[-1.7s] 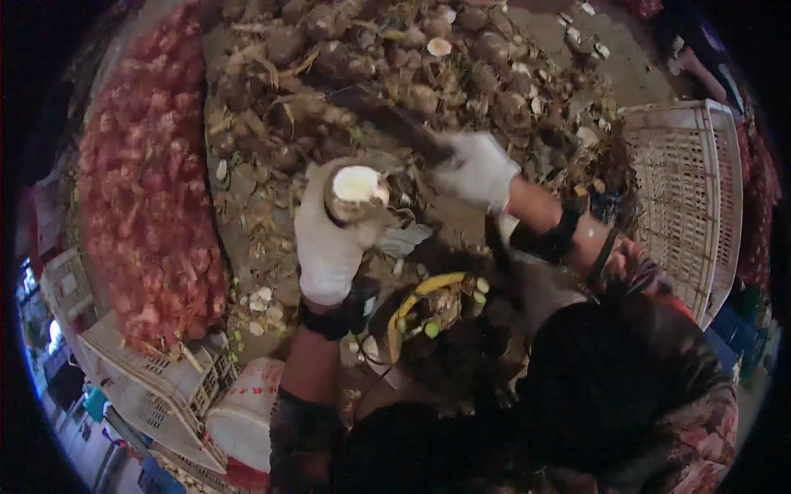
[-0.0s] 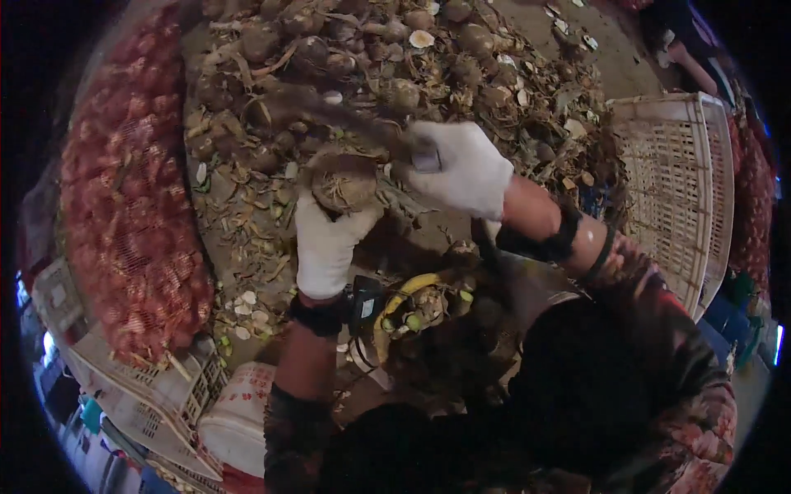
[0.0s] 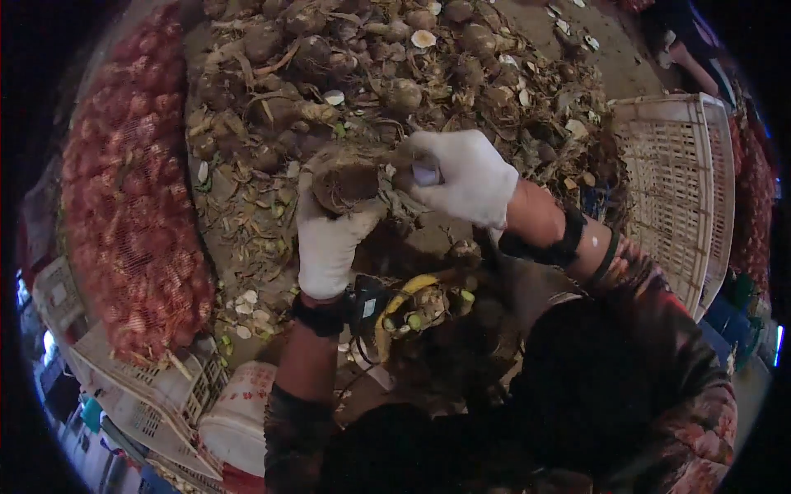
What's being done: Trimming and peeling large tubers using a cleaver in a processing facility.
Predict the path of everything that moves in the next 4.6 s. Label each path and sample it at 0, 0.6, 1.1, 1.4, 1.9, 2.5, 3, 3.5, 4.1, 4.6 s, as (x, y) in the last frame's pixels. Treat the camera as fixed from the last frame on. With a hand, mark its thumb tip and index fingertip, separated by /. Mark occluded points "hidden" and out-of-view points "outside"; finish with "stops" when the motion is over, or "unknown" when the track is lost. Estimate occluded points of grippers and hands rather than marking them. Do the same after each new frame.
metal cleaver: (365, 158) (341, 223) (406, 116) (312, 239) (340, 109) (415, 93) (366, 110) (335, 138) (336, 233) (326, 107)
brown taro tuber: (345, 185) (335, 196) (357, 235) (328, 206) (317, 189) hidden hidden hidden hidden hidden
brown taro tuber: hidden hidden hidden hidden hidden hidden (352, 184) (334, 200) (323, 205) (317, 213)
left hand: (382, 205)/(338, 155) (309, 249)/(326, 215) (377, 248)/(359, 204) (343, 236)/(322, 183) (338, 217)/(304, 169) (347, 197)/(338, 167) (332, 192)/(322, 170) (368, 213)/(331, 172) (290, 232)/(304, 207) (340, 224)/(308, 174)
right hand: (412, 184)/(403, 157) (410, 198)/(387, 169) (444, 154)/(445, 139) (398, 215)/(388, 193) (400, 175)/(401, 148) (435, 150)/(437, 140) (382, 179)/(390, 168) (392, 186)/(396, 160) (396, 204)/(386, 182) (371, 185)/(367, 161)

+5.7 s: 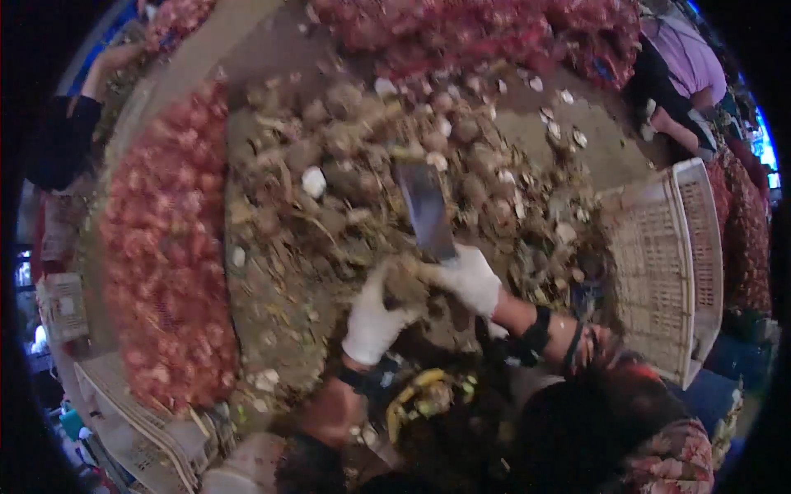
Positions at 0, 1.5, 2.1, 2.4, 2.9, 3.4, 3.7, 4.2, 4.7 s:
metal cleaver: (426, 210) (364, 248) (452, 230) (482, 203) (428, 198) (357, 340) (376, 323) (391, 225) (426, 259)
brown taro tuber: (404, 284) (368, 304) (442, 421) hidden hidden hidden hidden hidden hidden
brown taro tuber: (419, 225) (419, 225) (421, 216) (422, 213) (413, 280) (377, 308) (374, 307) (396, 310) (440, 418)
left hand: (419, 308)/(392, 261) (394, 320)/(360, 276) (440, 391)/(441, 374) (418, 230)/(421, 203) (428, 299)/(397, 251) (359, 312)/(354, 281) (365, 316)/(354, 288) (404, 318)/(372, 273) (429, 396)/(437, 380)
right hand: (419, 272)/(425, 257) (414, 308)/(411, 291) (477, 277)/(478, 264) (481, 253)/(483, 243) (425, 263)/(425, 253) (427, 328)/(419, 303) (426, 301)/(418, 283) (423, 301)/(418, 284) (454, 297)/(456, 284)

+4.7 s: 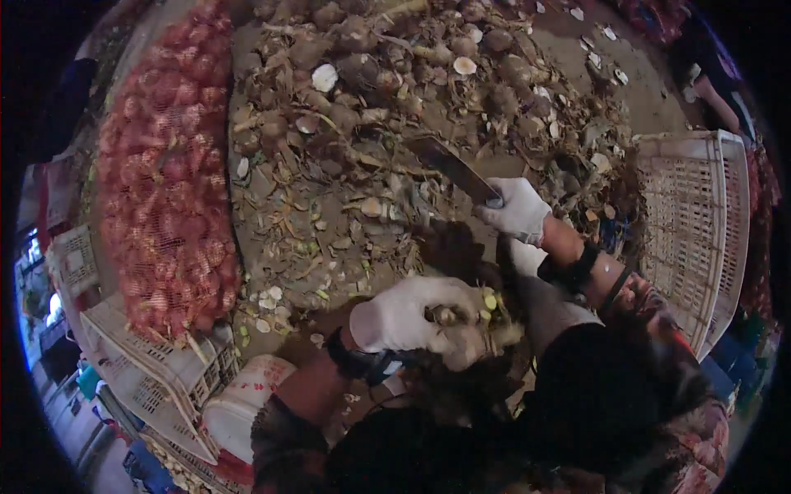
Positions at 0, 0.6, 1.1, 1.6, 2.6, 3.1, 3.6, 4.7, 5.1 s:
metal cleaver: (451, 167) (430, 121) (461, 114) (431, 132) (345, 236) (386, 189) (402, 176) (460, 128) (437, 127)
small brown taro tuber: hidden (408, 189) (348, 200) hidden hidden hidden hidden hidden hidden
brown taro tuber: hidden hidden hidden hidden (362, 205) (364, 245) (377, 225) hidden hidden
brown taro tuber: hidden hidden hidden hidden hidden hidden hidden (343, 135) (389, 153)
left hand: (445, 317)/(455, 298) (407, 189)/(396, 171) (360, 218)/(352, 189) (226, 417)/(219, 410) (382, 222)/(362, 187) (378, 246)/(362, 211) (391, 264)/(378, 227) (349, 138)/(329, 132) (396, 171)/(380, 131)
right hand: (479, 211)/(481, 197) (437, 186)/(444, 179) (458, 180)/(459, 174) (438, 192)/(442, 186) (418, 230)/(414, 207) (446, 194)/(444, 178) (454, 217)/(458, 203) (472, 183)/(475, 171) (466, 176)/(471, 163)

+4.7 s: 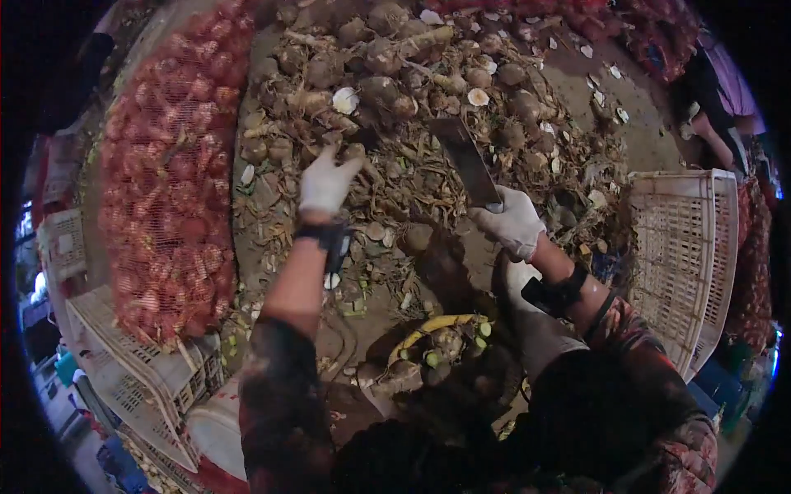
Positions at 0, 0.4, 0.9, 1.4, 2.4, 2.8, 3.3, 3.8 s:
metal cleaver: (465, 161) (445, 159) (367, 254) (405, 217) (462, 164) (452, 161) (367, 255) (405, 205)
brown taro tuber: (350, 157) (397, 180) (388, 220) (398, 267) (470, 350) stops
knobby brown taro tuber: hidden hidden hidden hidden hidden (407, 217) (377, 233) (387, 236)
left hand: (355, 161)/(334, 152) (402, 199)/(388, 157) (393, 235)/(389, 204) (420, 268)/(397, 231) (430, 235)/(414, 201) (421, 238)/(396, 198) (359, 250)/(369, 217) (412, 244)/(381, 202)
right hand: (473, 214)/(475, 203) (469, 208)/(473, 195) (446, 253)/(438, 224) (487, 197)/(488, 186) (460, 210)/(471, 202) (443, 214)/(447, 201) (450, 258)/(453, 241) (461, 233)/(461, 215)

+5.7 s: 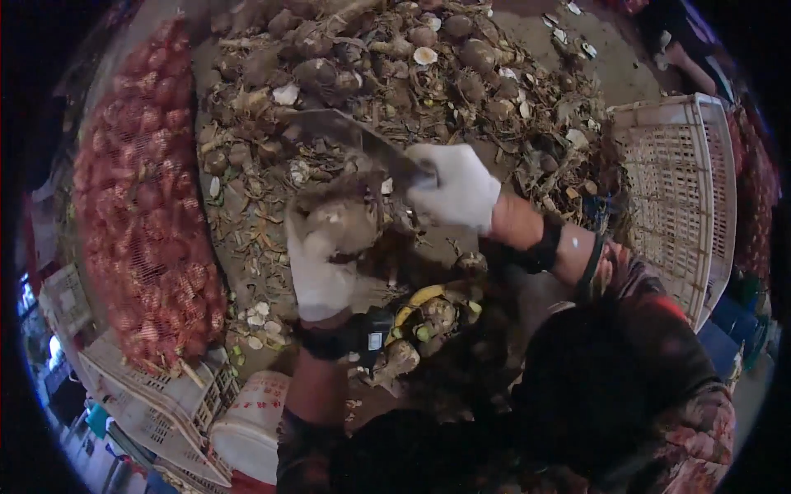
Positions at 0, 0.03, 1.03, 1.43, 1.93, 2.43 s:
metal cleaver: (352, 140) (367, 141) (484, 145) hidden hidden hidden
left hand: (364, 236)/(331, 194) (361, 244)/(329, 198) (392, 278)/(395, 222) (413, 447)/(425, 414) (506, 394)/(511, 373) (455, 275)/(457, 283)
right hand: (414, 188)/(410, 167) (417, 183)/(417, 164) (488, 183)/(491, 170) (564, 210)/(554, 155) outside (494, 267)/(496, 262)

